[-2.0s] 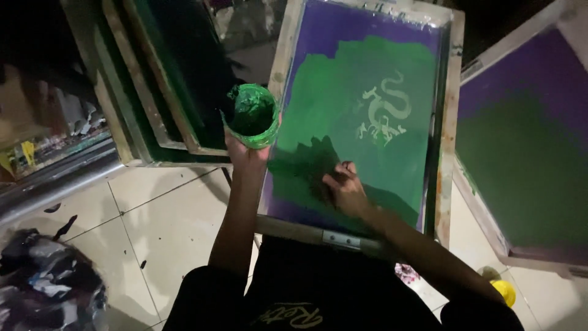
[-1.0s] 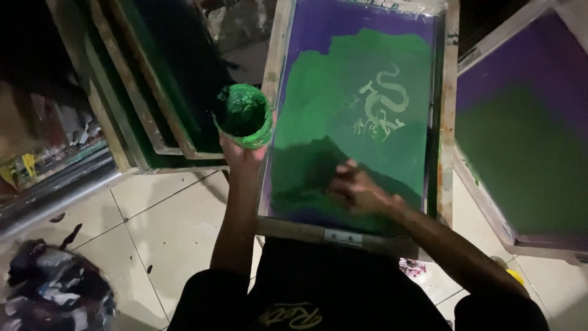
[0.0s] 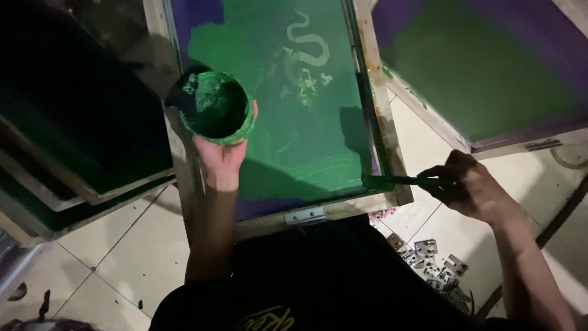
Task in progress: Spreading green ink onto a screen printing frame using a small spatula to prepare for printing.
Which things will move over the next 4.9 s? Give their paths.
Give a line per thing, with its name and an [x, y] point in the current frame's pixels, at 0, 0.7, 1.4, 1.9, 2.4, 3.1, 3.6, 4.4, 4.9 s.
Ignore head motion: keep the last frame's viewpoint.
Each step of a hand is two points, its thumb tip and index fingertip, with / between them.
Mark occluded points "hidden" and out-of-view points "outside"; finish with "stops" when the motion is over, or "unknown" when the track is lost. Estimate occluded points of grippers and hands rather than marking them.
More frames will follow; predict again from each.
green ink jar: [217, 108] [234, 107] [234, 107] [238, 108] [233, 109] [236, 111] stops
small ink-covered spatula: [406, 181] [353, 187] [394, 180] [372, 181] [349, 186] [407, 176] [395, 178] [350, 176] [386, 183]
left hand: [202, 109]/[214, 100] [209, 103]/[220, 96] [214, 109]/[227, 87] [212, 109]/[226, 94] [209, 108]/[222, 97] [215, 108]/[228, 97] [215, 109]/[228, 97] [213, 110]/[223, 102] [220, 106]/[232, 98]
right hand: [425, 190]/[414, 178] [378, 194]/[379, 189] [414, 181]/[405, 177] [398, 186]/[388, 175] [369, 195]/[365, 189] [423, 185]/[415, 171] [416, 191]/[406, 176] [374, 189]/[372, 183] [409, 193]/[398, 181]

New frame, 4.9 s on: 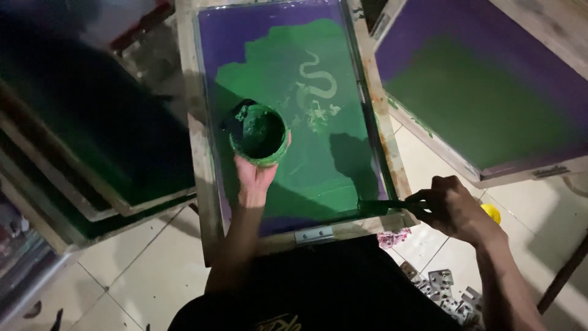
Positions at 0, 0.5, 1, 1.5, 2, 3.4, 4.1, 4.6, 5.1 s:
green ink jar: [258, 133] [259, 134] [253, 132] [254, 133] [267, 112] [251, 102] [236, 103] [242, 105] [243, 105]
small ink-covered spatula: [395, 204] [379, 206] [387, 187] [399, 176] [381, 114] [310, 118] [346, 159] [338, 178] [330, 173]
left hand: [242, 130]/[253, 123] [244, 132]/[258, 123] [241, 134]/[255, 124] [240, 137]/[256, 126] [243, 122]/[260, 109] [226, 116]/[240, 98] [210, 115]/[227, 98] [214, 115]/[230, 98] [216, 114]/[232, 96]
right hand: [418, 213]/[407, 202] [398, 218]/[388, 204] [409, 200]/[403, 187] [412, 179]/[407, 171] [409, 136]/[411, 128] [345, 136]/[341, 133] [366, 186]/[369, 163] [353, 206]/[358, 189] [351, 191]/[352, 182]

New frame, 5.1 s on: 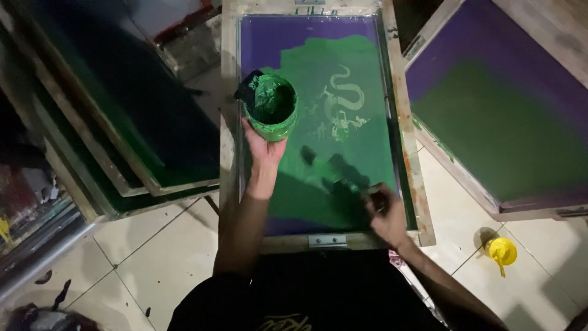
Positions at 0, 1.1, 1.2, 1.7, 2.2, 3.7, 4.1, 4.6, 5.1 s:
green ink jar: [270, 107] [265, 107] [264, 107] [268, 108] [268, 108] [293, 117] [279, 113] [258, 112] [263, 114]
small ink-covered spatula: [345, 182] [324, 186] [334, 176] [366, 161] [367, 173] [368, 124] [372, 147] [384, 190] [368, 132]
left hand: [244, 113]/[261, 97] [238, 111]/[256, 97] [237, 110]/[255, 97] [242, 109]/[261, 94] [245, 108]/[264, 94] [261, 119]/[278, 107] [250, 118]/[267, 104] [239, 118]/[255, 103] [238, 117]/[254, 103]
right hand: [364, 203]/[366, 194] [350, 197]/[351, 189] [362, 186]/[361, 181] [382, 197]/[388, 176] [374, 208]/[390, 181] [402, 151]/[395, 142] [400, 164]/[394, 155] [406, 207]/[407, 196] [387, 160]/[392, 152]

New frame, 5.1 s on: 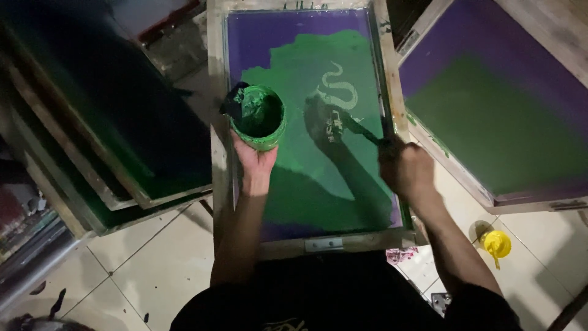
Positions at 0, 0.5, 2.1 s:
small ink-covered spatula: [366, 133] [410, 208] [398, 161]
right hand: [386, 161]/[390, 153] [428, 217]/[432, 225] [412, 176]/[415, 171]

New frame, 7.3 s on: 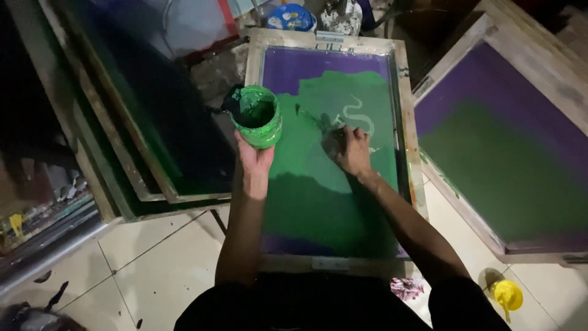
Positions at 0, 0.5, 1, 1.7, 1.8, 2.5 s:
small ink-covered spatula: [322, 124] [308, 153] [315, 132] [314, 145] [319, 138] [313, 152]
right hand: [339, 154]/[342, 132] [332, 179]/[327, 155] [329, 159]/[331, 138] [339, 161]/[342, 157] [341, 157]/[345, 152] [336, 164]/[339, 162]

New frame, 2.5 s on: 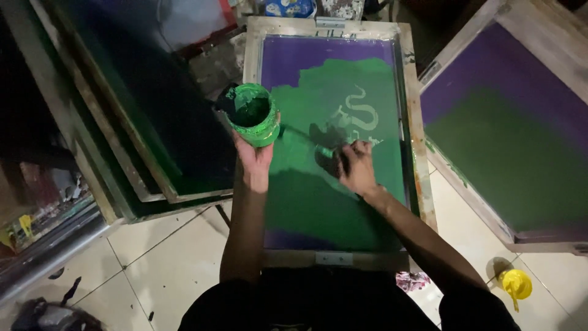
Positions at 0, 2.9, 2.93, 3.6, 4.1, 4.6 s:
small ink-covered spatula: [314, 146] [354, 138] [359, 136] [345, 146] [325, 117] [312, 136]
right hand: [338, 159]/[341, 156] [380, 157]/[384, 159] [386, 154]/[392, 157] [370, 175]/[374, 158] [343, 138]/[344, 120] [335, 158]/[334, 146]

